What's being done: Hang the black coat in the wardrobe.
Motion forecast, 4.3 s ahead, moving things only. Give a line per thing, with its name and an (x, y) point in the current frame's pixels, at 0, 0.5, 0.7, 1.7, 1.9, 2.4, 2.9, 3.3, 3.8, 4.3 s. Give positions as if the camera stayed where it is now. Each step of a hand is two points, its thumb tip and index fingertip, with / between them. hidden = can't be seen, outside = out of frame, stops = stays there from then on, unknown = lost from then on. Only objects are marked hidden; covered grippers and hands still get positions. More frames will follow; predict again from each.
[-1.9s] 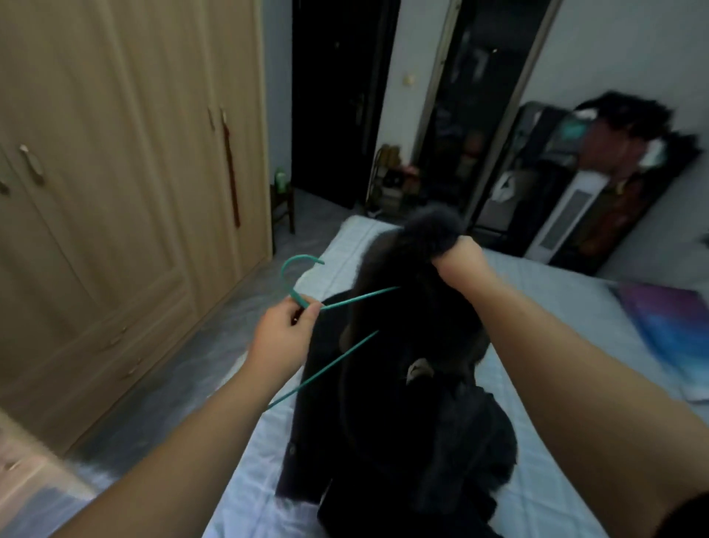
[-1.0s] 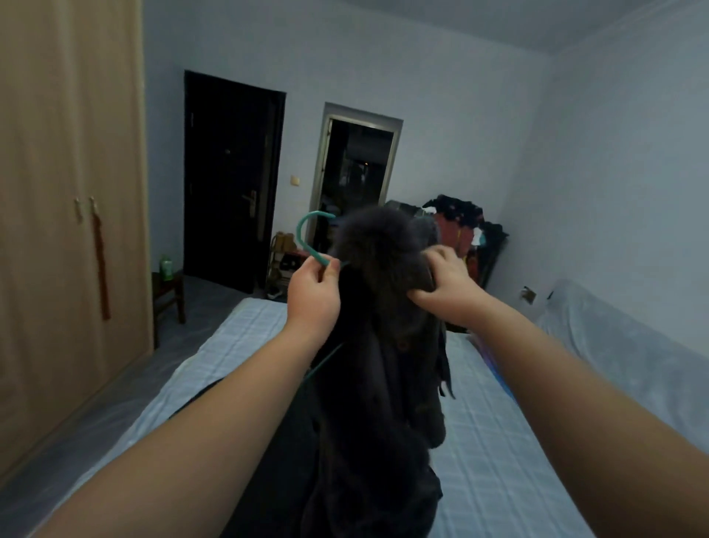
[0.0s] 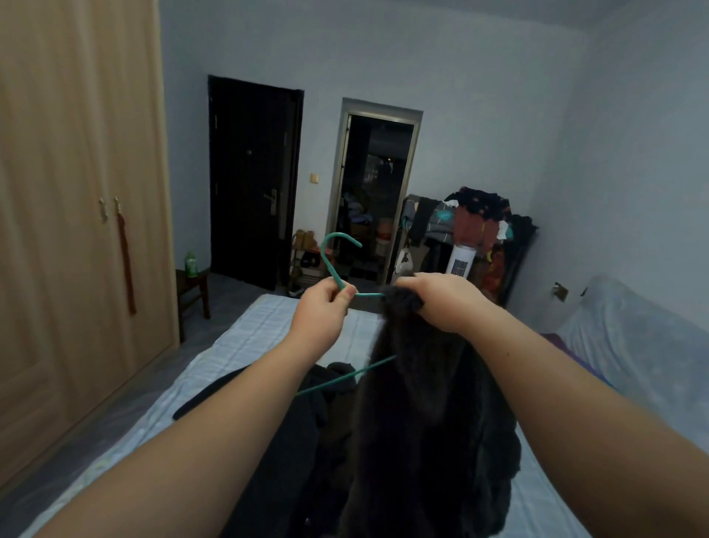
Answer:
black coat with fur collar: (432, 416) (441, 410) (449, 424) (433, 503) (413, 489) (381, 436) (348, 394) (335, 379) (342, 374) (337, 351)
green hanger: (352, 296) (384, 251) (401, 251) (463, 334) (457, 331) (425, 282) (362, 265) (382, 235) (390, 230) (374, 231)
left hand: (351, 283)/(355, 290) (355, 343)/(354, 323) (383, 376)/(361, 353) (338, 401)/(356, 381) (334, 354)/(346, 340) (297, 283)/(314, 275) (317, 227)/(322, 221) (315, 245)/(322, 238) (265, 239)/(294, 233) (321, 203)/(303, 191)
right hand: (408, 299)/(392, 291) (439, 272)/(426, 262) (458, 279)/(442, 266) (512, 379)/(495, 355) (515, 382)/(487, 346) (481, 314)/(463, 283) (394, 293)/(378, 267) (429, 276)/(415, 260) (435, 271)/(417, 251) (421, 272)/(402, 254)

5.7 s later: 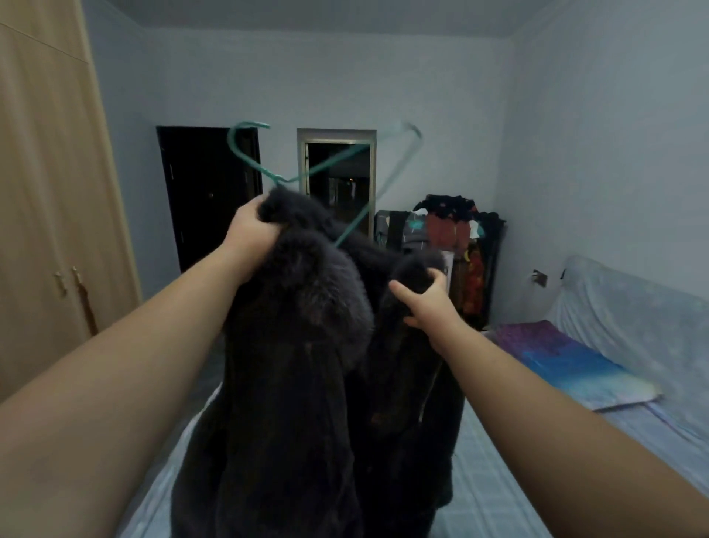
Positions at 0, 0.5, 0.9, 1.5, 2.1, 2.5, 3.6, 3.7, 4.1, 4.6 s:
black coat with fur collar: (327, 383) (283, 493) outside outside (281, 505) (280, 422) (330, 414) (335, 419) (340, 401) (339, 400)
green hanger: (286, 183) (303, 335) (233, 427) (231, 527) (261, 376) (269, 236) (320, 229) (330, 243) (330, 255) (361, 241)
left hand: (300, 223)/(295, 203) (281, 365)/(290, 344) (214, 471)/(222, 442) outside (240, 405)/(252, 392) (255, 266)/(263, 256) (303, 245)/(310, 230) (306, 238)/(308, 233) (286, 217)/(282, 221) (310, 282)/(305, 242)
right hand: (393, 287)/(427, 273) (378, 424)/(373, 410) outside/(348, 517) (352, 483)/(351, 487) (349, 364)/(346, 346) (356, 347)/(360, 303) (346, 267)/(331, 246) (352, 269)/(350, 268) (357, 281)/(361, 287) (381, 258)/(385, 270)

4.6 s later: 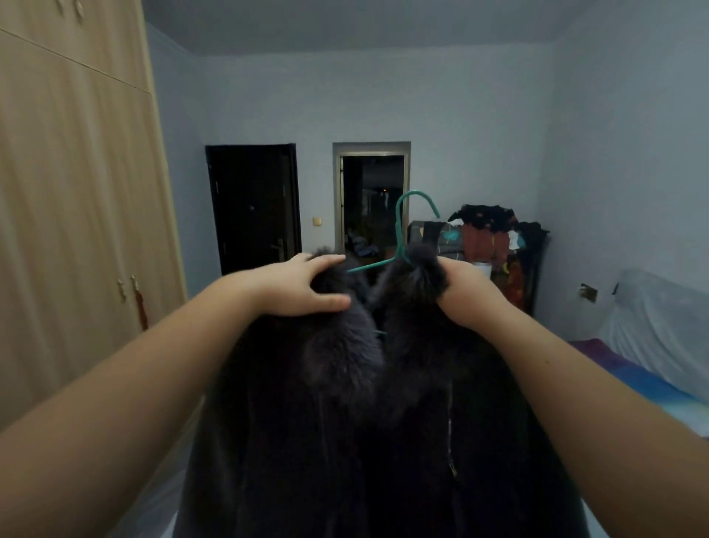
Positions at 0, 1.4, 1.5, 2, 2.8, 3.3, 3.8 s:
black coat with fur collar: (377, 416) (395, 419) (400, 423) (404, 432) (356, 437) (356, 401) (348, 478)
green hanger: (399, 258) (413, 262) (397, 277) (405, 273) (354, 282) (362, 239) (306, 330)
left hand: (349, 298)/(344, 258) (337, 277)/(358, 255) (347, 254)/(367, 240) (358, 310)/(372, 268) (339, 290)/(338, 298) (343, 255)/(334, 255) (248, 303)/(260, 297)
right hand: (419, 275)/(423, 288) (436, 286)/(423, 284) (421, 298)/(410, 291) (433, 291)/(427, 283) (439, 309)/(426, 306) (418, 266)/(424, 224) (364, 346)/(352, 347)

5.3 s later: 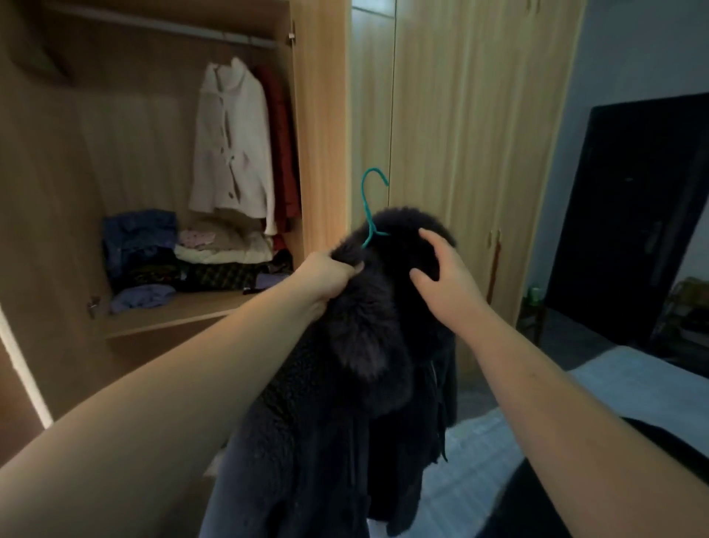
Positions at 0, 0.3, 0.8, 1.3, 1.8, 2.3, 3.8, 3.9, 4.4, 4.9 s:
black coat with fur collar: (343, 388) (400, 370) (475, 353) (361, 320) (238, 243) (225, 184) (201, 112) (203, 114) (213, 125) (210, 150)
green hanger: (371, 235) (399, 241) (428, 250) (329, 242) (236, 164) (216, 105) (193, 53) (195, 56) (190, 59) (192, 63)
left hand: (365, 266)/(361, 256) (400, 271)/(393, 262) (442, 270)/(448, 275) (353, 263)/(349, 261) (200, 204)/(206, 195) (178, 137)/(174, 115) (166, 71)/(161, 49) (168, 73)/(163, 51) (178, 85)/(174, 65) (185, 117)/(179, 97)
right hand: (410, 271)/(420, 233) (398, 285)/(407, 284) (434, 301)/(433, 281) (350, 273)/(347, 268) (266, 196)/(263, 198) (240, 126)/(239, 128) (212, 73)/(211, 64) (213, 75)/(214, 66) (207, 73)/(222, 60) (224, 112)/(221, 93)

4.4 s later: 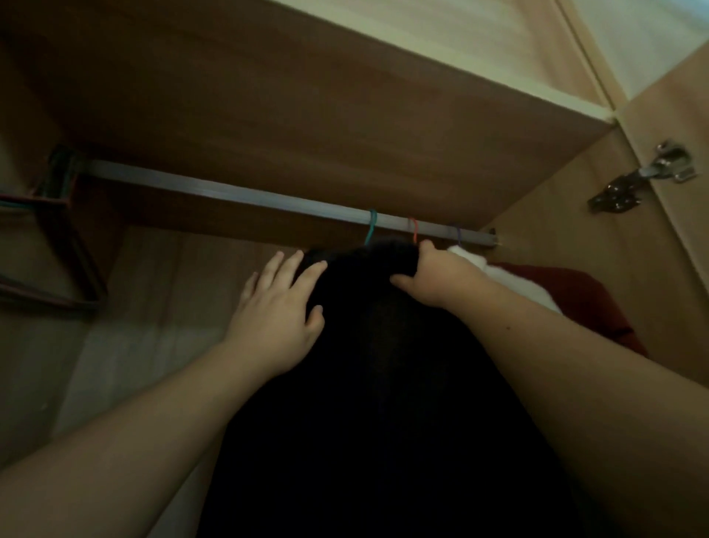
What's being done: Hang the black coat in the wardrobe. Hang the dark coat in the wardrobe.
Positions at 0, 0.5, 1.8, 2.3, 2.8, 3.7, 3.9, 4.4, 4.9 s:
black coat with fur collar: (382, 405) outside hidden hidden hidden hidden hidden hidden hidden
green hanger: (367, 243) (395, 234) hidden hidden hidden hidden hidden hidden hidden
left hand: (321, 301)/(324, 256) (340, 397)/(333, 327) unknown
right hand: (391, 277)/(423, 253) (471, 373)/(458, 312) unknown

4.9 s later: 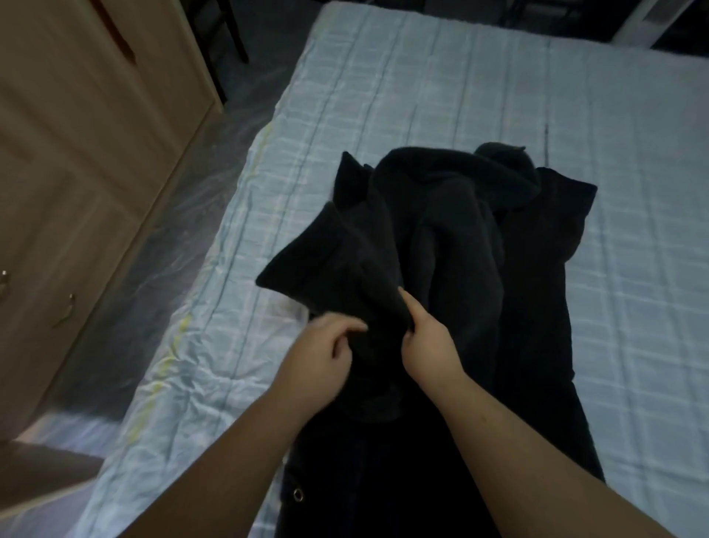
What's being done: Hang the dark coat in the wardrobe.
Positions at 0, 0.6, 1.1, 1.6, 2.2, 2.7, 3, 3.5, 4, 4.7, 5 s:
dark wool coat: (404, 300) (428, 298) (427, 299) (427, 313) (414, 302) (400, 320) (461, 369) outside outside outside outside
purple hanger: hidden (352, 286) (352, 286) (355, 290) (361, 271) (386, 283) outside hidden hidden hidden hidden
left hand: (341, 341)/(365, 323) (395, 329)/(413, 280) (378, 341)/(395, 325) (360, 302)/(355, 310) (370, 296)/(370, 297) (398, 314)/(396, 308) outside unknown
right hand: (412, 329)/(398, 285) (438, 350)/(433, 316) (399, 306)/(377, 281) (404, 321)/(383, 300) (390, 310)/(409, 268) (467, 375)/(514, 235) unknown

